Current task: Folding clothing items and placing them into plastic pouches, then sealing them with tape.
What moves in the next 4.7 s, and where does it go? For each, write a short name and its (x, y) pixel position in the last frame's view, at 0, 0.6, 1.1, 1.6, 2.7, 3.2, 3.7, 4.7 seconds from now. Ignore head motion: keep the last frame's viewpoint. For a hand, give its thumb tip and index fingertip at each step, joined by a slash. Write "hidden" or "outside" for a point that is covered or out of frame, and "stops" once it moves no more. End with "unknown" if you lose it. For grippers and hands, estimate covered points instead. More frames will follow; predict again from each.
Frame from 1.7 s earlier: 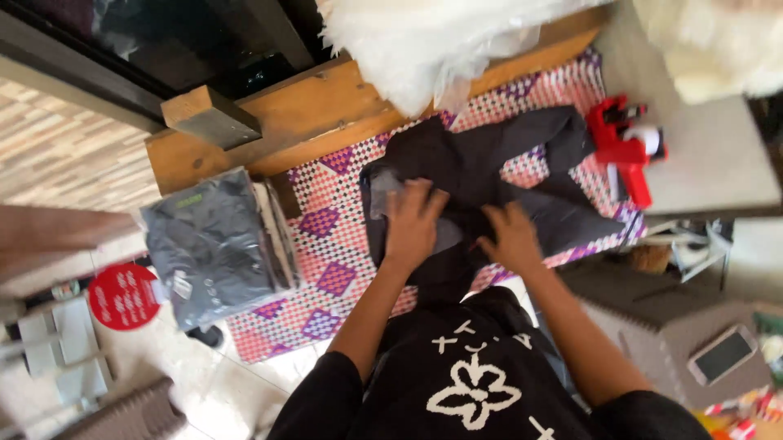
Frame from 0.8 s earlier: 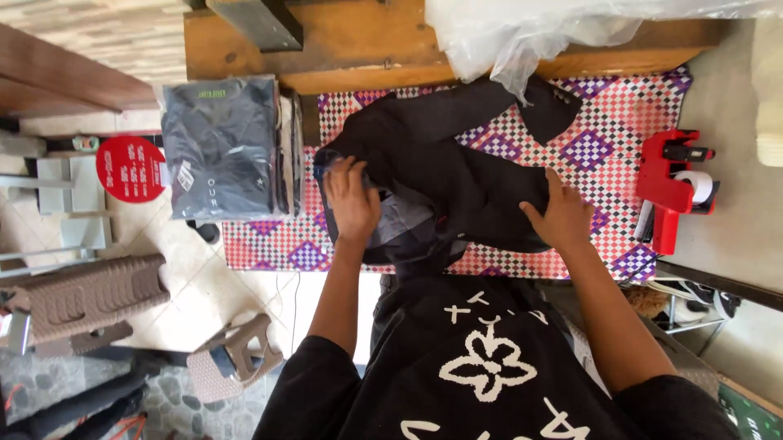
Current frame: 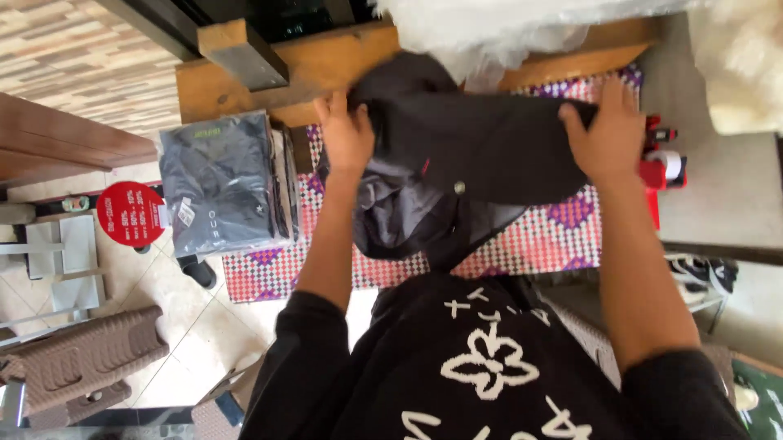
black blazer: (453, 156) (447, 169) (444, 170) (450, 169) (456, 193) stops
left hand: (359, 109)/(347, 85) (419, 207)/(416, 199) (392, 197)/(390, 189) (409, 239)/(411, 220) (435, 206)/(435, 202) (445, 205)/(443, 210) (450, 212)/(445, 207) (448, 210)/(458, 185)
right hand: (566, 106)/(599, 99) (503, 208)/(535, 175) (592, 171)/(597, 157) (491, 241)/(507, 212) (456, 201)/(457, 195) (470, 194)/(469, 191) (460, 203)/(455, 200) (454, 211)/(459, 199)

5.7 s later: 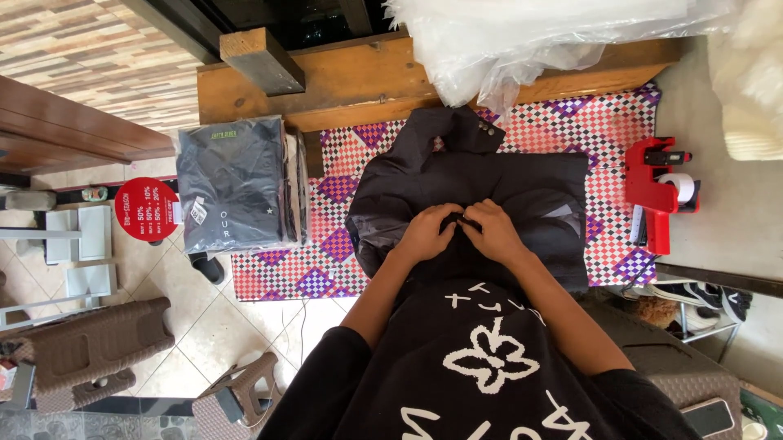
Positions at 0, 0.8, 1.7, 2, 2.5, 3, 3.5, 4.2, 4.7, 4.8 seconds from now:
black blazer: (465, 198) (466, 203) (469, 195) (471, 191) (468, 194) (471, 189) (469, 183) (461, 215) stops
left hand: (454, 221)/(462, 207) (400, 187)/(368, 153) (361, 243)/(347, 235) (398, 219)/(392, 231) (384, 262)/(376, 269) (393, 224)/(379, 202) (392, 244)/(392, 230) (318, 144)/(313, 137) (365, 239)/(347, 230) (358, 224)/(348, 217)
right hand: (462, 223)/(469, 226) (515, 201)/(541, 177) (548, 237)/(571, 218) (556, 211)/(569, 205) (515, 258)/(530, 237) (544, 258)/(541, 233) (546, 238)/(550, 209) (561, 175)/(586, 152) (550, 253)/(559, 223) (555, 242)/(560, 216)

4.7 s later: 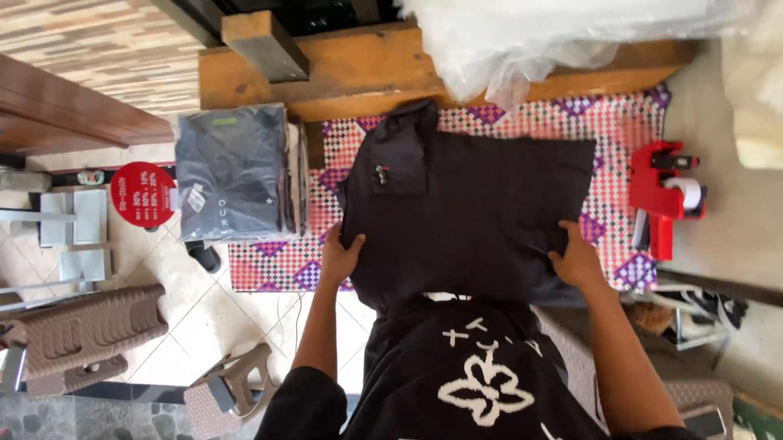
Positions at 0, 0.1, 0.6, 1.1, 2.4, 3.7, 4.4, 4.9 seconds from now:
black blazer: (465, 214) (464, 209) (462, 209) (468, 202) (470, 219) (466, 234) (464, 206) (463, 201)
left hand: (364, 234)/(346, 225) (358, 218)/(347, 212) (375, 252)/(372, 250) (388, 258)/(379, 234) (402, 163)/(370, 121) (373, 195)/(361, 163) (362, 156)/(340, 137) (436, 179)/(428, 151)
right hand: (550, 254)/(561, 224) (555, 243)/(562, 217) (543, 249)/(557, 231) (529, 266)/(548, 254) (573, 180)/(592, 177) (561, 220)/(577, 231) (576, 147)/(603, 127) (515, 164)/(527, 136)

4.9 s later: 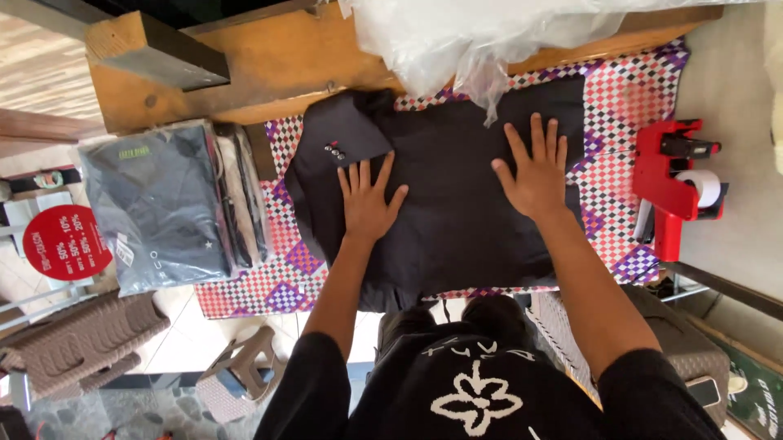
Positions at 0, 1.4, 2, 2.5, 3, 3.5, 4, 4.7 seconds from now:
left hand: (404, 186)/(390, 153) (521, 250)/(507, 194) (419, 227)/(397, 194) (360, 238)/(341, 207) (343, 265)/(324, 235) (343, 309)/(327, 326) (349, 303)/(350, 304) (358, 235)/(353, 226)
right hand: (495, 161)/(508, 124) (574, 210)/(583, 213) (507, 223)/(520, 190) (526, 226)/(542, 191) (503, 250)/(517, 215) (489, 306)/(485, 270) (545, 278)/(541, 265) (548, 214)/(569, 197)

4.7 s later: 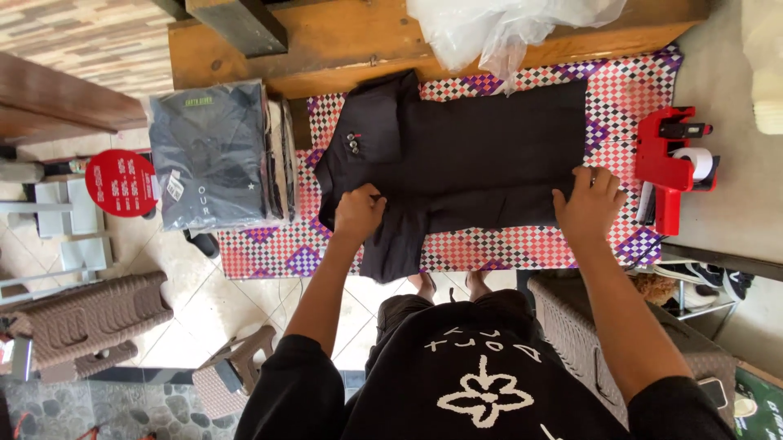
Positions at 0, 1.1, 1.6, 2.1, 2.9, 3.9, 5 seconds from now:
black blazer: (455, 169) (457, 167) (458, 160) (456, 162) (454, 162) (461, 166) (448, 184)
left hand: (381, 201)/(377, 193) (377, 192)/(373, 182) (369, 178)/(365, 174) (429, 211)/(424, 211) (405, 205)/(412, 180) (380, 118)/(340, 95) (368, 143)/(364, 161)
right hand: (558, 193)/(577, 175) (504, 155)/(521, 139) (559, 146)/(556, 128) (550, 153)/(550, 139) (577, 204)/(561, 180) (537, 119)/(539, 88) (562, 146)/(559, 128)

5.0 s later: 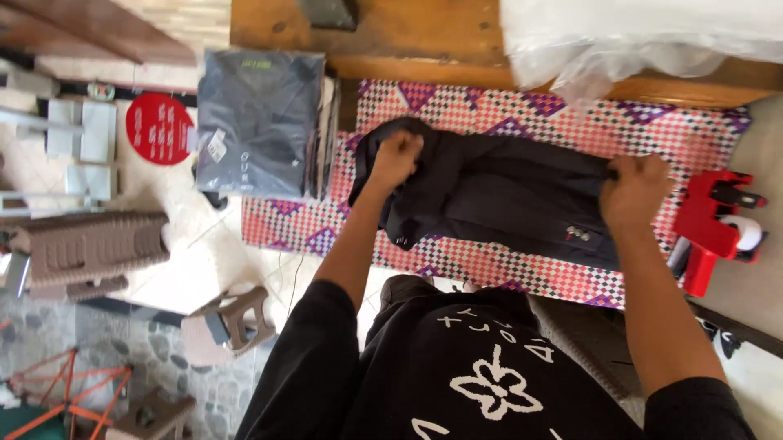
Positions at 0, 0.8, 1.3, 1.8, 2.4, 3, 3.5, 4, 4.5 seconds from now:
black blazer: (483, 193) (498, 178) (497, 176) (496, 182) (496, 182) (494, 202) (499, 205) (498, 200) (492, 200)
left hand: (419, 138)/(411, 156) (410, 191)/(410, 174) (413, 179)/(403, 153) (414, 136)/(406, 175) (427, 116)/(413, 131) (401, 195)/(392, 179) (412, 165)/(400, 140) (427, 154)/(431, 123) (426, 164)/(416, 135)
right hand: (612, 183)/(614, 163) (563, 230)/(575, 215) (569, 211)/(586, 174) (577, 175)/(590, 149) (592, 157)/(595, 138) (618, 208)/(614, 205) (623, 218)/(625, 201) (608, 216)/(604, 211) (549, 184)/(583, 156)

